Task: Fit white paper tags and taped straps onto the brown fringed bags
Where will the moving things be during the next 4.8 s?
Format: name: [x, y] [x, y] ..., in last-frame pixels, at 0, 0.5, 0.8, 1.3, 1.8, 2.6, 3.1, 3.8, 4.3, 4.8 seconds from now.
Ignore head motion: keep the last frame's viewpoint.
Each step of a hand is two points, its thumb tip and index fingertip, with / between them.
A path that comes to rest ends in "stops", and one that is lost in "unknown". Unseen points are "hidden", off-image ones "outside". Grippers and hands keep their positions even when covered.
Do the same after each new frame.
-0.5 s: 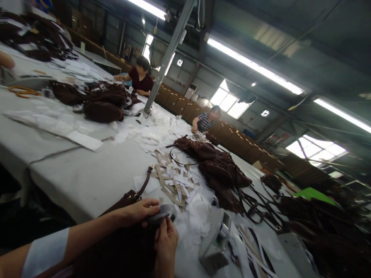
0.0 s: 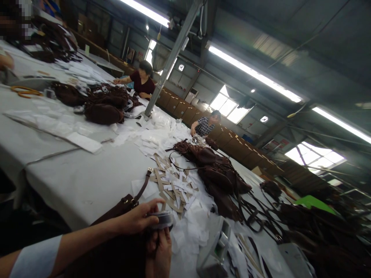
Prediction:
brown fringed bag: [113, 247] [113, 247] [114, 256] [120, 249] [118, 247] [119, 243] [122, 244] [125, 247] stops
coiled tissue-wrapped strap: [162, 220] [160, 219] [156, 218] [177, 203] [180, 201] [171, 208] [166, 206] [157, 214] [154, 217] [153, 218]
paper tag strip: [163, 208] [158, 205] [157, 202] [179, 197] [181, 195] [173, 202] [169, 204] [163, 205] [157, 209] [156, 209]
piece of clear tape: hidden hidden hidden hidden hidden hidden hidden hidden [225, 266] outside
left hand: [160, 217]/[167, 207] [160, 215]/[155, 222] [157, 211]/[151, 217] [171, 209]/[166, 207] [173, 205]/[171, 204] [164, 218]/[161, 214] [167, 209]/[160, 207] [164, 204]/[158, 211] [159, 207]/[152, 215] [157, 208]/[152, 215]
right hand: [162, 223]/[158, 226] [158, 221]/[160, 222] [160, 240]/[164, 220] [177, 200]/[175, 201] [180, 194]/[184, 185] [175, 212]/[173, 215] [173, 207]/[165, 208] [200, 241]/[205, 227] [227, 261]/[220, 264] unknown

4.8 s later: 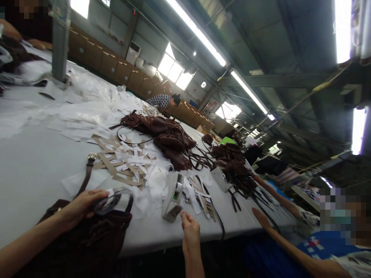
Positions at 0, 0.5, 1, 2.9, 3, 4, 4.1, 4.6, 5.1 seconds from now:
coiled tissue-wrapped strap: [109, 202] [108, 203] [120, 199] [117, 208] [116, 206] [114, 200] [110, 194] [117, 178] [117, 178]
paper tag strip: [110, 193] [108, 193] [113, 201] [115, 209] [108, 210] [107, 200] [110, 187] [115, 174] [115, 174]
piece of clear tape: [176, 213] [171, 224] [112, 206] hidden hidden hidden hidden hidden hidden
white tissue sheet: hidden hidden hidden [140, 199] [140, 199] [149, 194] [149, 194] [129, 212] [121, 214]
left hand: [111, 192]/[107, 201] [111, 191]/[108, 200] [110, 202]/[113, 203] [111, 211]/[113, 192] [106, 210]/[107, 194] [105, 201]/[110, 194] [105, 194]/[109, 190] [123, 219]/[122, 224] [114, 212]/[100, 227]

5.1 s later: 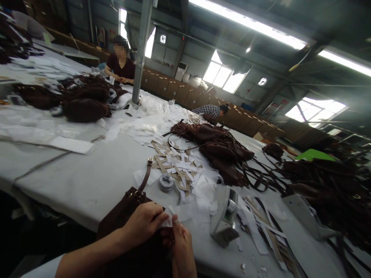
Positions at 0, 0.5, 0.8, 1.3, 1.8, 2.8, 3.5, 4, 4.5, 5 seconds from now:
brown strap with buckle: [146, 176] [146, 176] [146, 176] [148, 174] [152, 170] [164, 219] [169, 210] [174, 192] [166, 190] [161, 188]
white tissue sheet: [172, 218] [168, 221] [172, 214] [176, 215] [178, 209] [177, 226] [172, 215] [175, 192] [169, 184] [162, 178]
left hand: [166, 213]/[155, 223] [171, 208]/[159, 217] [171, 200]/[161, 214] [156, 159]/[153, 159] [160, 165]/[161, 164] [170, 223]/[161, 230] [155, 228]/[174, 198] [165, 205]/[173, 199] [157, 198]/[163, 178] [159, 189]/[155, 189]
right hand: [175, 215]/[164, 225] [176, 211]/[169, 223] [170, 213]/[166, 213] [173, 209]/[168, 212] [185, 206]/[182, 207] [190, 220]/[181, 216] [180, 215]/[169, 209] [173, 197]/[168, 192] [168, 191]/[164, 193] [159, 191]/[157, 191]

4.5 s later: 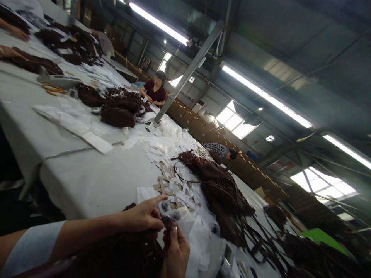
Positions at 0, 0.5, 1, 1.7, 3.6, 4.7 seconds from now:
brown strap with buckle: [168, 220] [163, 214] [156, 203] [151, 196] [140, 202] [173, 220]
white tissue sheet: [177, 215] [172, 207] [166, 202] [156, 199] [150, 214] [177, 224]
left hand: [162, 226]/[170, 206] [166, 217]/[160, 215] [151, 209]/[147, 216] [143, 196]/[140, 204] [143, 210]/[148, 205] [155, 222]/[153, 227]
right hand: [173, 222]/[166, 222] [163, 219]/[159, 217] [164, 204]/[162, 208] [164, 193]/[163, 195] [138, 228]/[139, 225] [175, 217]/[172, 214]

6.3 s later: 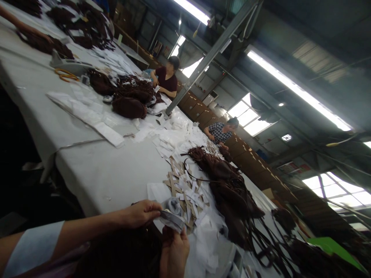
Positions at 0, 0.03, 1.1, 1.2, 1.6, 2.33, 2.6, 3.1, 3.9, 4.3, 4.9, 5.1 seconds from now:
brown strap with buckle: [172, 220] [172, 219] [163, 218] [164, 221] [162, 221] [164, 210] [163, 212] [166, 215] [167, 217] [165, 217] [165, 228] [164, 231]
white tissue sheet: [173, 222] [173, 221] [164, 219] [165, 222] [163, 222] [165, 210] [164, 213] [167, 215] [168, 217] [166, 217] [166, 228] [165, 232]
left hand: [163, 213]/[162, 219] [163, 212]/[161, 218] [163, 217]/[164, 219] [162, 220]/[165, 223] [161, 218]/[161, 223] [165, 204]/[158, 214] [165, 209]/[162, 217] [166, 219]/[167, 224] [167, 217]/[160, 223] [170, 210]/[157, 225] [167, 226]/[165, 234] [168, 230]/[162, 242]
right hand: [172, 223]/[176, 217] [173, 224]/[177, 218] [160, 223]/[161, 220] [160, 224]/[162, 223] [160, 224]/[160, 224] [159, 217]/[160, 210] [160, 220]/[160, 213] [163, 223]/[157, 222] [163, 224]/[154, 227] [170, 224]/[175, 210] [163, 233]/[169, 214] [161, 240]/[163, 220]

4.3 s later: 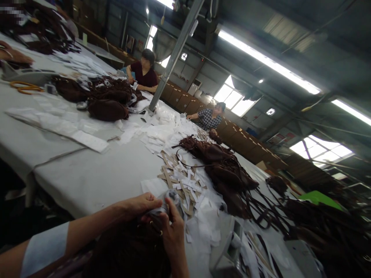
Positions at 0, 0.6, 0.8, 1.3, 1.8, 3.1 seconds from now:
brown strap with buckle: [159, 207] [161, 217] [161, 220] [162, 221] [158, 226] [154, 190]
white tissue sheet: [161, 207] [162, 217] [162, 221] [163, 222] [158, 226] [154, 190]
left hand: [163, 199]/[153, 217] [161, 214]/[162, 222] [163, 218]/[160, 231] [162, 216]/[163, 229] [161, 222]/[161, 232] [154, 187]/[157, 192]
right hand: [165, 212]/[169, 199] [160, 222]/[163, 203] [160, 229]/[158, 210] [167, 229]/[161, 210] [159, 231]/[154, 212] [167, 162]/[166, 162]

